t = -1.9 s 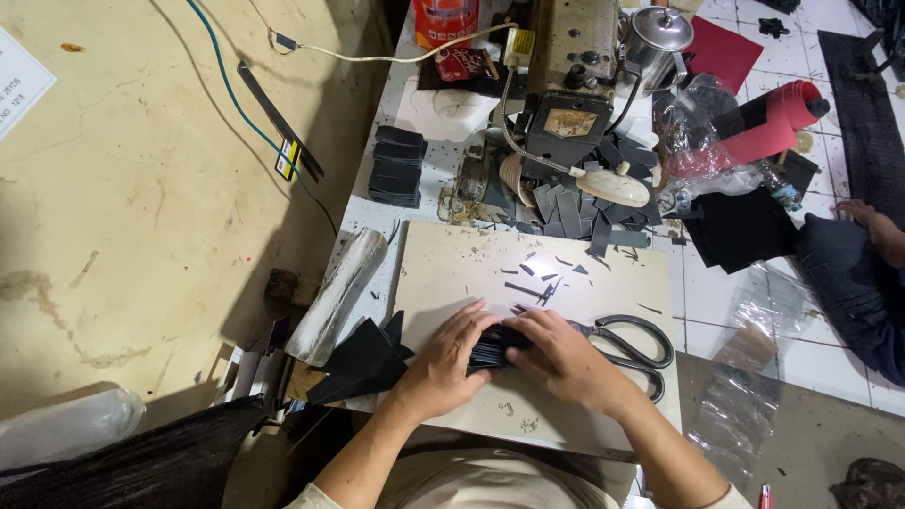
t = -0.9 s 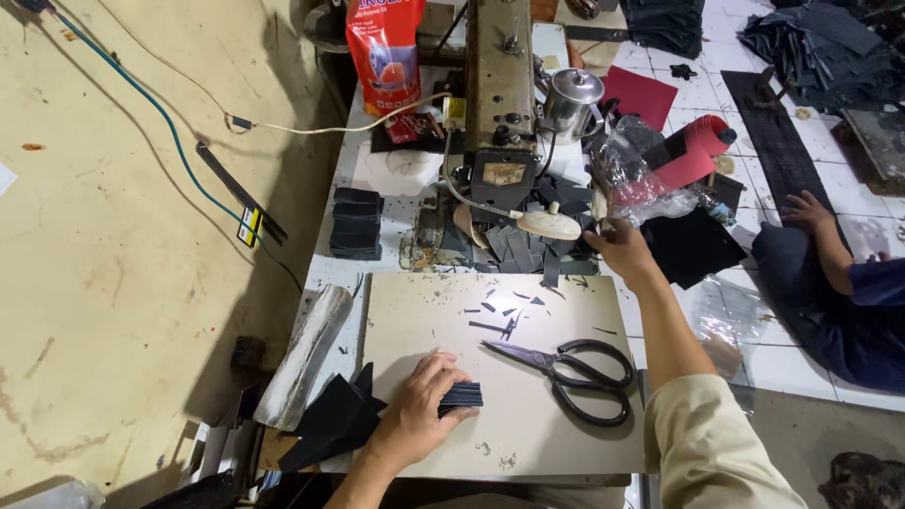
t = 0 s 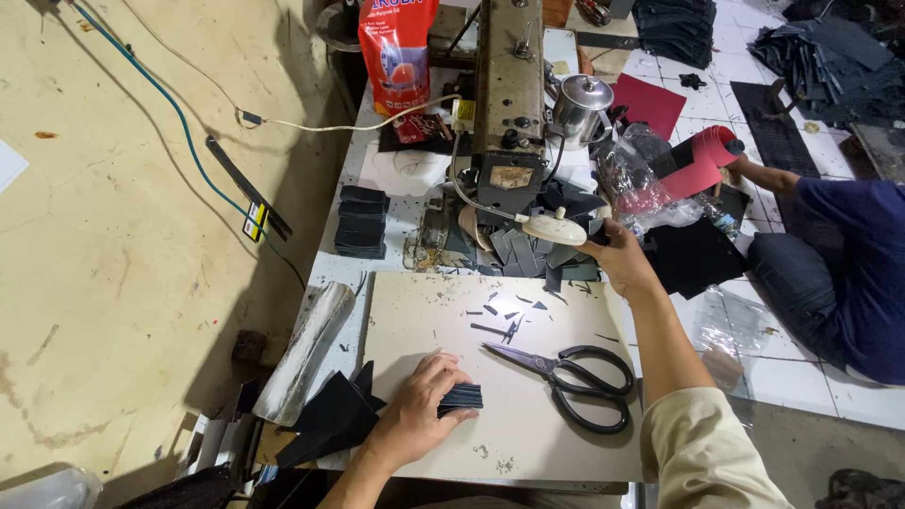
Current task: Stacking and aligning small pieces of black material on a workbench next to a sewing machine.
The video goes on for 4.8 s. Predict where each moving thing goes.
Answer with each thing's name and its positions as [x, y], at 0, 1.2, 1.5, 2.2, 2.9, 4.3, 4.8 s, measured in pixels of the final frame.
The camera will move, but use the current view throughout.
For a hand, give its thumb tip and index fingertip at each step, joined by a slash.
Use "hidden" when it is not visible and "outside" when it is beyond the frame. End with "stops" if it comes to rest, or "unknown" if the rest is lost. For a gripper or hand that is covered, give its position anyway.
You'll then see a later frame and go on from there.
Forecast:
small handful of grey-black pieces: [597, 235] [506, 302] stops
thin bunch of black pieces: hidden hidden [523, 310] [489, 346] [467, 391] hidden hidden
left hand: [475, 417]/[466, 390] [479, 425]/[468, 386] [479, 426]/[469, 383] [480, 423]/[471, 396] [460, 417]/[469, 376] [450, 416]/[471, 363] [447, 425]/[464, 370]
right hand: [579, 245]/[582, 226] [517, 318]/[526, 275] [511, 332]/[507, 292] [501, 361]/[497, 340] [504, 400]/[480, 369] [476, 436]/[472, 373] [475, 436]/[475, 375]

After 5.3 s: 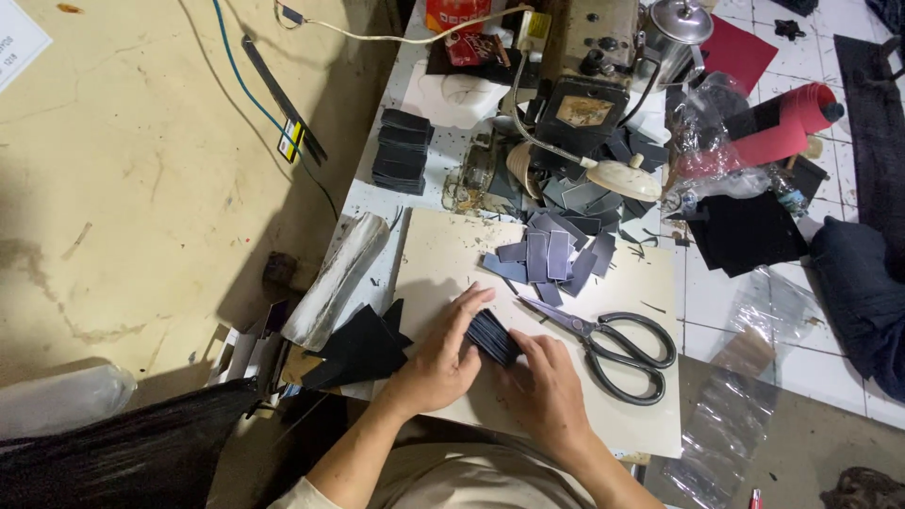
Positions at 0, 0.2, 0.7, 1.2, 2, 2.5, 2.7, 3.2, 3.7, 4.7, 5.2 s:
left hand: [470, 351]/[487, 294] [493, 333]/[496, 290] [491, 333]/[497, 296] [493, 333]/[500, 299] [492, 333]/[500, 295] [493, 331]/[501, 294] [493, 331]/[501, 294] [495, 333]/[502, 290] [496, 333]/[502, 290] [491, 327]/[502, 285] [492, 326]/[501, 280]
right hand: [502, 377]/[509, 331] [485, 390]/[502, 342] [508, 369]/[504, 346] [512, 366]/[506, 343] [505, 366]/[507, 344] [514, 365]/[503, 350] [500, 369]/[501, 350] [495, 372]/[499, 348] [504, 371]/[496, 351] [493, 377]/[499, 355] [501, 376]/[497, 355]

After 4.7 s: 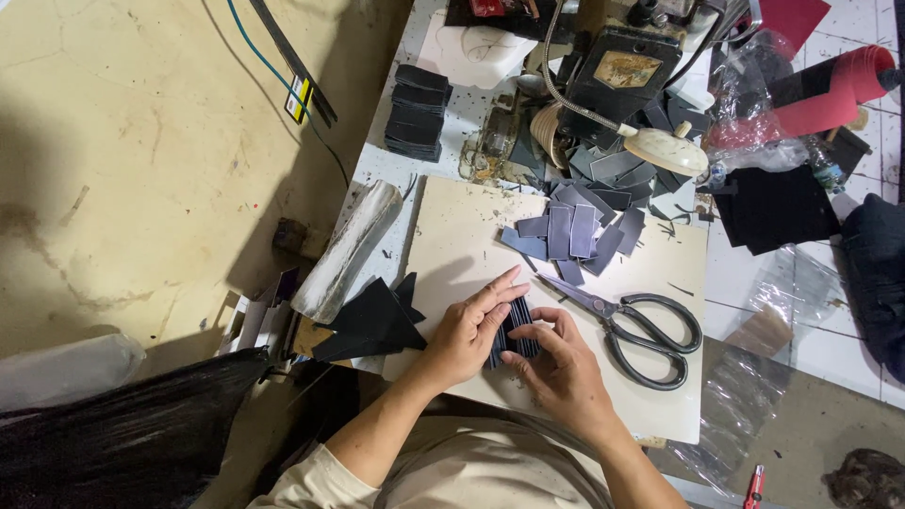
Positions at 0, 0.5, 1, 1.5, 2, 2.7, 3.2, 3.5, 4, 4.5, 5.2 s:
neat stack of black pieces: [512, 329] [514, 330] [513, 331] [512, 330] [511, 328] [505, 343] [506, 350] [494, 346] [491, 328] [484, 266] [444, 80]
left hand: [504, 311]/[518, 267] [506, 310]/[518, 262] [504, 307]/[515, 260] [503, 307]/[515, 260] [503, 310]/[517, 264] [497, 329]/[513, 276] [487, 355]/[506, 312] [477, 351]/[495, 298] [474, 349]/[489, 296] [485, 325]/[443, 266] [502, 317]/[496, 302]
right hand: [505, 362]/[511, 340] [513, 362]/[509, 339] [512, 363]/[511, 340] [507, 364]/[509, 341] [501, 366]/[509, 338] [506, 373]/[508, 324] [515, 383]/[530, 302] [505, 369]/[495, 315] [513, 357]/[500, 305] [511, 265]/[492, 274] [461, 75]/[458, 80]

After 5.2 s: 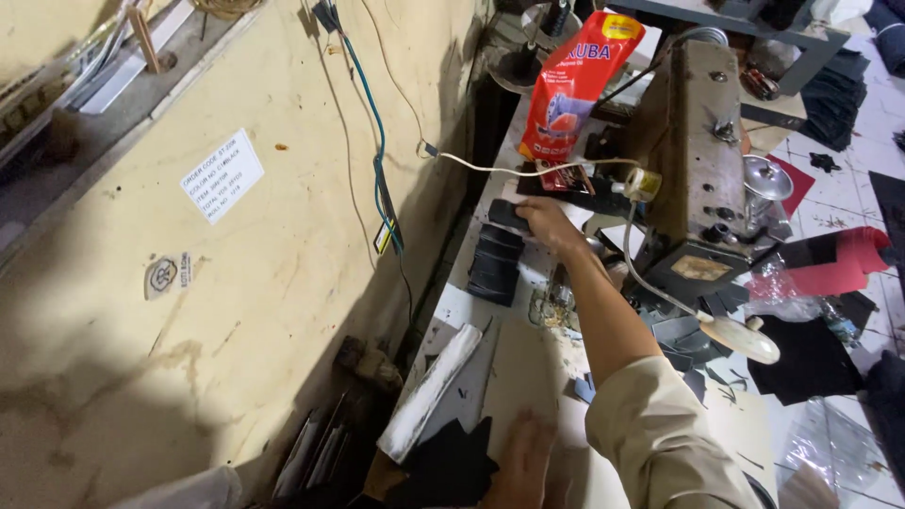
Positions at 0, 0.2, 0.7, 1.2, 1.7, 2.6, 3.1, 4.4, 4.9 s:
large handful of black pieces: hidden hidden hidden hidden hidden [675, 272] [677, 268] [755, 272] [781, 343]
left hand: [549, 441]/[538, 421] [549, 439]/[541, 424] [548, 455]/[545, 421] [558, 475]/[542, 422] [555, 469]/[547, 415] [552, 464]/[541, 412] stops
right hand: [521, 211]/[514, 211] [520, 217]/[512, 218] [517, 220]/[509, 220] [535, 345]/[528, 310] [679, 329]/[699, 292] [657, 283]/[667, 271] [663, 278]/[665, 272] [739, 279]/[756, 275] [780, 351]/[788, 335]

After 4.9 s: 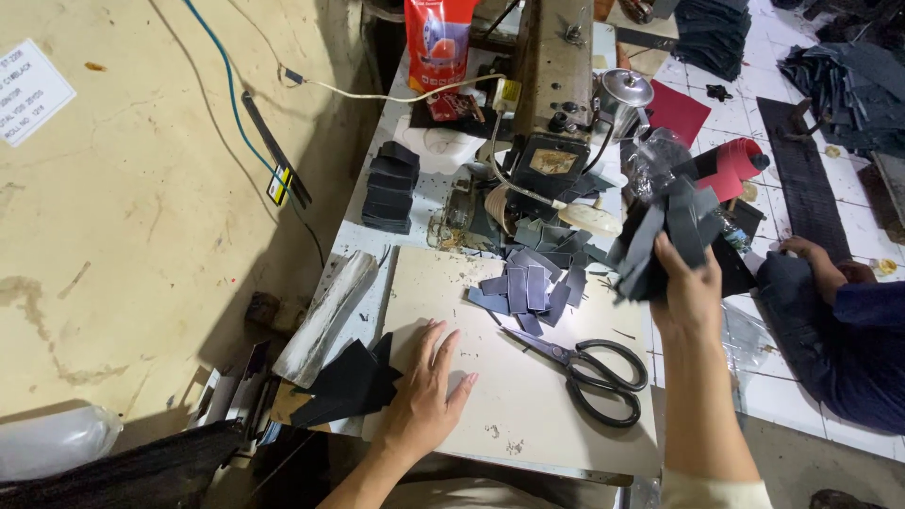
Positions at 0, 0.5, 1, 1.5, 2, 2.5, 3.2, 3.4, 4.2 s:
large handful of black pieces: [665, 236] [518, 321] [483, 342] [483, 342] [474, 346] stops
single black rectangular piece: hidden [492, 426] [492, 426] [503, 410] [462, 354] hidden hidden hidden hidden
left hand: [473, 376]/[457, 330] [466, 375]/[457, 331] [451, 369]/[451, 329] [462, 374]/[451, 315] [457, 383]/[457, 347] [483, 378]/[465, 350] [467, 381]/[470, 373] [464, 383]/[462, 363] [441, 350]/[451, 336]
right hand: [663, 242]/[673, 229] [514, 334]/[519, 299] [515, 379]/[523, 336] [522, 426]/[509, 412] [489, 390]/[486, 336] [492, 403]/[489, 353] [486, 357]/[475, 325] [495, 356]/[485, 326] [483, 373]/[494, 310]

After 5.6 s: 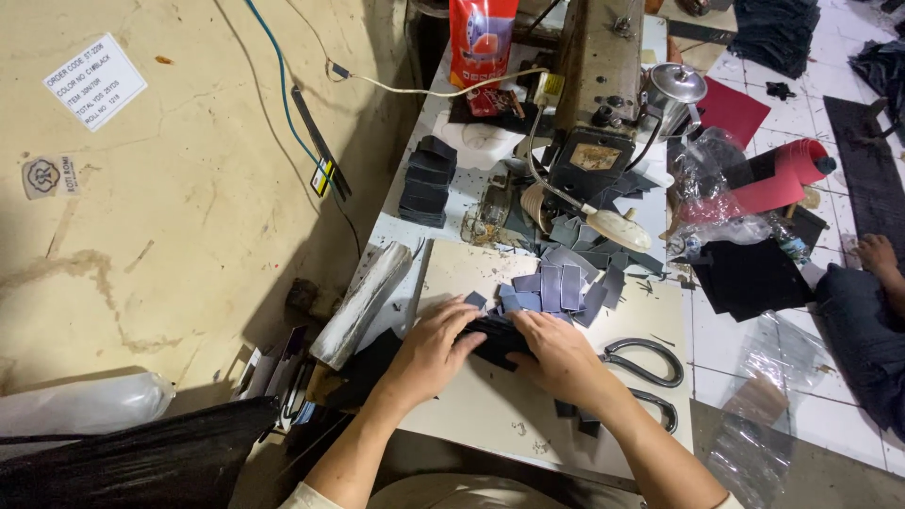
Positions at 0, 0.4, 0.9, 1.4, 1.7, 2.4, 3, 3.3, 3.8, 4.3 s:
large handful of black pieces: [493, 339] [492, 339] [493, 339] [498, 350] [502, 346] [492, 353] [490, 366] stops
left hand: [484, 342]/[480, 313] [478, 365]/[492, 305] [496, 367]/[493, 310] [476, 367]/[502, 309] [478, 358]/[496, 316] [483, 321]/[499, 294] [482, 389]/[484, 344] [474, 397]/[484, 342] [466, 398]/[482, 335] [468, 398]/[487, 341]
right hand: [513, 360]/[508, 314] [508, 367]/[503, 301] [529, 359]/[503, 298] [533, 366]/[513, 311] [528, 377]/[513, 320] [519, 372]/[508, 326] [512, 391]/[504, 345] [505, 413]/[503, 343] [502, 406]/[485, 356] [505, 413]/[503, 346]

